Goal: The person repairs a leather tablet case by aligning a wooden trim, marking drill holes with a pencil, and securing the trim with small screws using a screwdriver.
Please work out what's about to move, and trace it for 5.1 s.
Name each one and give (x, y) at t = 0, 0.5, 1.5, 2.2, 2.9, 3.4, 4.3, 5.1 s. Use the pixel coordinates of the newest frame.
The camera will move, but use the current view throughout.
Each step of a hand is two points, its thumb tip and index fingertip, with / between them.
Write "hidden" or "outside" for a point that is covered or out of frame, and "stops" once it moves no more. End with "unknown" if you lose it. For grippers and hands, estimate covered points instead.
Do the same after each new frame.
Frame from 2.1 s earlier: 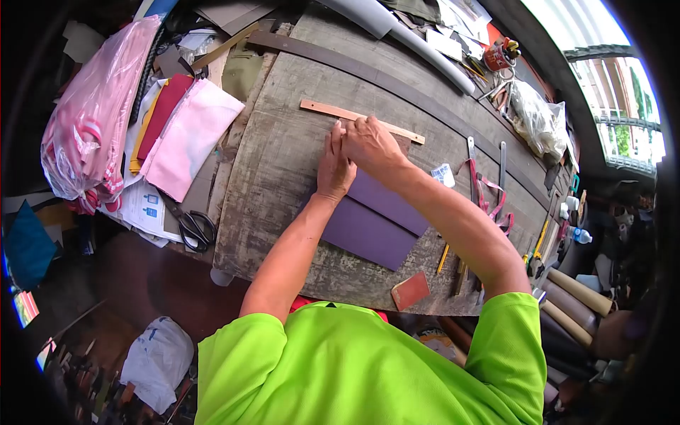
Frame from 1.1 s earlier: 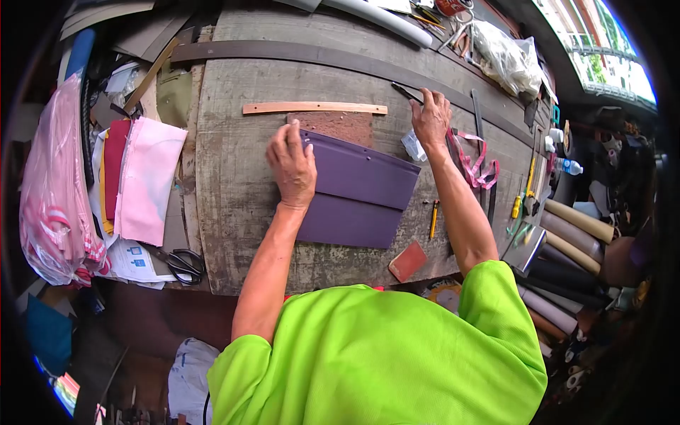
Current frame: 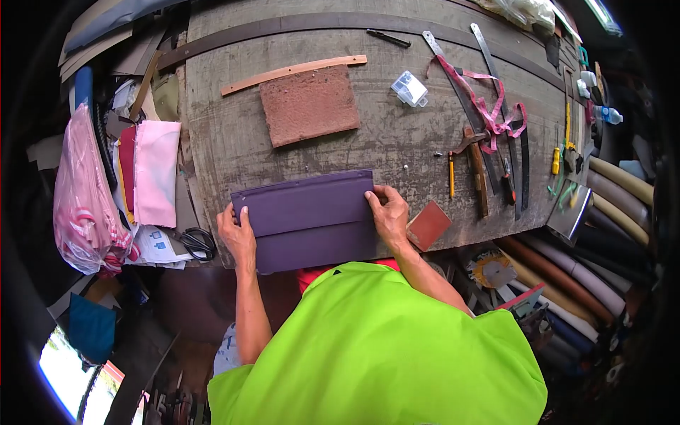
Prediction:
purple leather tablet case: (308, 221) (307, 226) (314, 222) (312, 220) (304, 221) (303, 220) (303, 234) (295, 283)
small silver screw post: (438, 154) (438, 154) (432, 153) (351, 197) (351, 193) (351, 194) (315, 199) (315, 301)
left hand: (244, 208)/(233, 202) (246, 212)/(225, 203) (346, 186)/(345, 169) (284, 192)/(281, 177) (283, 190)/(279, 181) (286, 193)/(283, 182) (291, 224)/(291, 213) (298, 309)/(298, 302)
right hand: (368, 193)/(372, 189) (365, 191)/(373, 178) (436, 157)/(433, 149) (353, 191)/(353, 189) (351, 187)/(351, 186) (354, 189)/(354, 186) (317, 195)/(314, 185) (315, 297)/(313, 295)

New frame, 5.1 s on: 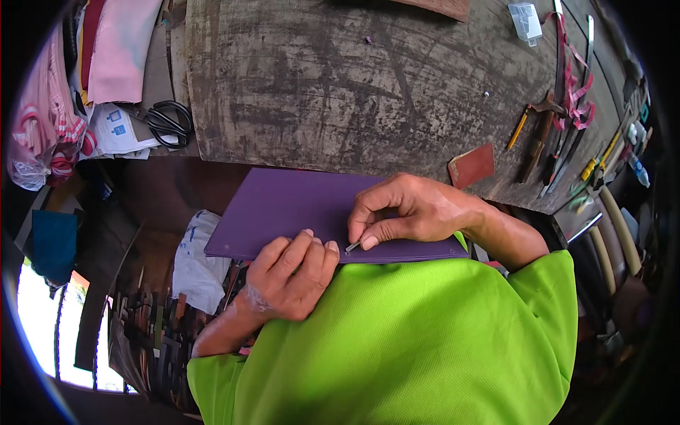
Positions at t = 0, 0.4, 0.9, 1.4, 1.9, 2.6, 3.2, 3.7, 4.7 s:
purple leather tablet case: (324, 212) (321, 212) (320, 208) (321, 206) (319, 202) (320, 199) (312, 194) (364, 168) (354, 106)
small silver screw post: (352, 246) (347, 248) (351, 248) (355, 248) (357, 236) hidden hidden hidden (368, 44)
left hand: (322, 256)/(328, 246) (320, 253)/(326, 243) (326, 251)/(330, 238) (327, 252)/(334, 239) (325, 240)/(332, 233) (327, 239)/(332, 227) (329, 236)/(333, 219) (348, 154)/(357, 137) (356, 55)/(358, 47)
right hand: (364, 248)/(354, 239) (362, 255)/(351, 248) (364, 249)/(348, 247) (361, 243)/(349, 242) (374, 242)/(357, 228) (388, 244)/(358, 231) (369, 227)/(361, 223) (381, 132)/(383, 129) (378, 53)/(375, 47)

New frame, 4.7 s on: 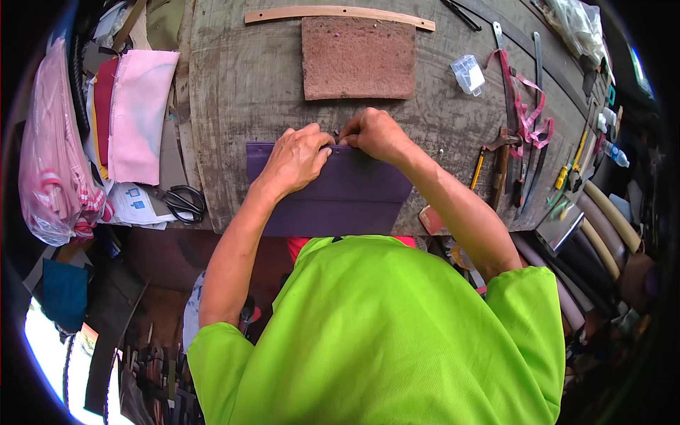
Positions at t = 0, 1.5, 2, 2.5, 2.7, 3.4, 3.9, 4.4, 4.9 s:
purple leather tablet case: (331, 189) (350, 195) (355, 238) (352, 198) (352, 197) (348, 190) (339, 174) (341, 197) (335, 215)
black and yellow screwdriver: hidden hidden hidden hidden hidden outside outside (371, 146) (360, 161)
left hand: (328, 150)/(329, 141) (333, 172)/(337, 164) (342, 215)/(348, 205) (324, 160)/(318, 153) (326, 156)/(322, 150) (322, 155)/(320, 151) (322, 155)/(321, 152) (325, 192)/(322, 182) (322, 220)/(321, 208)
right hand: (345, 142)/(343, 135) (368, 195)/(369, 168) (362, 216)/(366, 206) (518, 183)/(524, 177) (520, 179)/(527, 174) (522, 28)/(524, 21) outside (387, 156)/(364, 150) unknown

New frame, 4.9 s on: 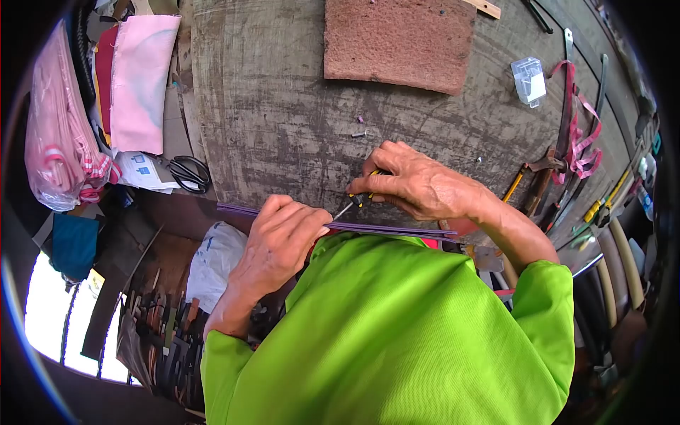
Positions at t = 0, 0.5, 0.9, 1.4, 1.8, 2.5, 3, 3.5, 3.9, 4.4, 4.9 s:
purple leather tablet case: (340, 227) (340, 227) (342, 227) (345, 242) (343, 251) (348, 252) (356, 250) (366, 251) (370, 242) (365, 238) (348, 242)
black and yellow screwdriver: (377, 180) (362, 194) (365, 185) (353, 210) (351, 223) (355, 223) (375, 225) (371, 230) (363, 227) (427, 111) (443, 116)
small silver screw post: (359, 134) (359, 134) (359, 134) (359, 134) (359, 134) (359, 134) (359, 134) (359, 134) (359, 134) (359, 134) (350, 192)
left hand: (325, 230)/(325, 219) (328, 229)/(329, 216) (326, 228)/(334, 211) (326, 247)/(339, 230) (326, 255)/(337, 244) (329, 257)/(328, 253) (334, 259)/(344, 244) (343, 260)/(351, 250) (349, 253)/(352, 248) (350, 250)/(359, 239) (340, 265)/(342, 253)

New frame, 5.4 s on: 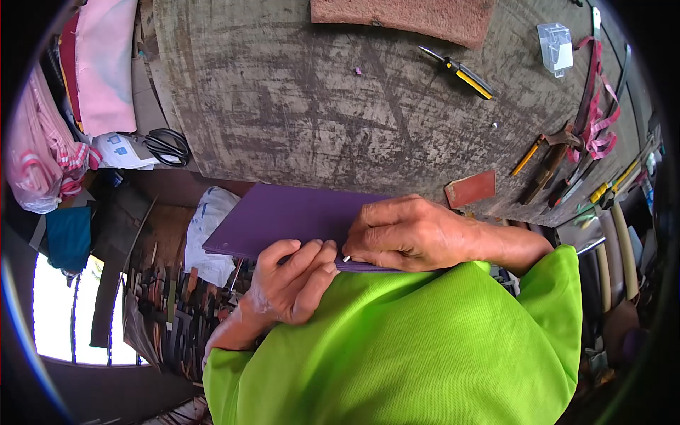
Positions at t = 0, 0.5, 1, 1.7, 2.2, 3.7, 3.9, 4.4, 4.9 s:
purple leather tablet case: (324, 223) (332, 212) (350, 176) (344, 149) (343, 147) (340, 141) stops
small silver screw post: (346, 258) (343, 236) (361, 145) (339, 99) (342, 97) stops
left hand: (329, 266)/(327, 266) (334, 244)/(332, 232) (345, 165)/(350, 146) (333, 98)/(330, 87) (332, 95)/(318, 93) (229, 94)/(222, 82) (229, 93)/(223, 83) stops
right hand: (364, 262)/(352, 252) (356, 238)/(342, 224) (374, 177)/(365, 145) (373, 107)/(377, 87) (350, 96)/(369, 92) (456, 114)/(464, 105) stops

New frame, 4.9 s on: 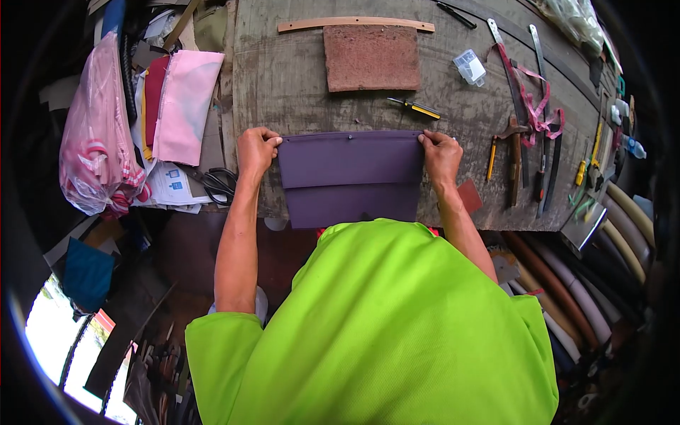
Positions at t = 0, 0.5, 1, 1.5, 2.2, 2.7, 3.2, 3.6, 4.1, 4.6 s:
small silver screw post: hidden hidden hidden hidden hidden hidden hidden hidden (488, 83) (462, 138)
left hand: (278, 138)/(277, 137) (278, 141)/(275, 136) (280, 140)/(275, 137) (408, 158)/(413, 140) (455, 88)/(450, 83) (457, 72)/(454, 70) (459, 72)/(455, 70) (459, 72)/(454, 70) (459, 77)/(450, 68) (460, 138)/(452, 137)
right hand: (422, 135)/(427, 130) (422, 136)/(427, 132) (421, 136)/(428, 133) (421, 136)/(429, 133) (470, 83)/(480, 63) (482, 75)/(482, 65) (488, 78)/(487, 66) (480, 78)/(484, 67) (490, 88)/(495, 77) (462, 144)/(467, 130)

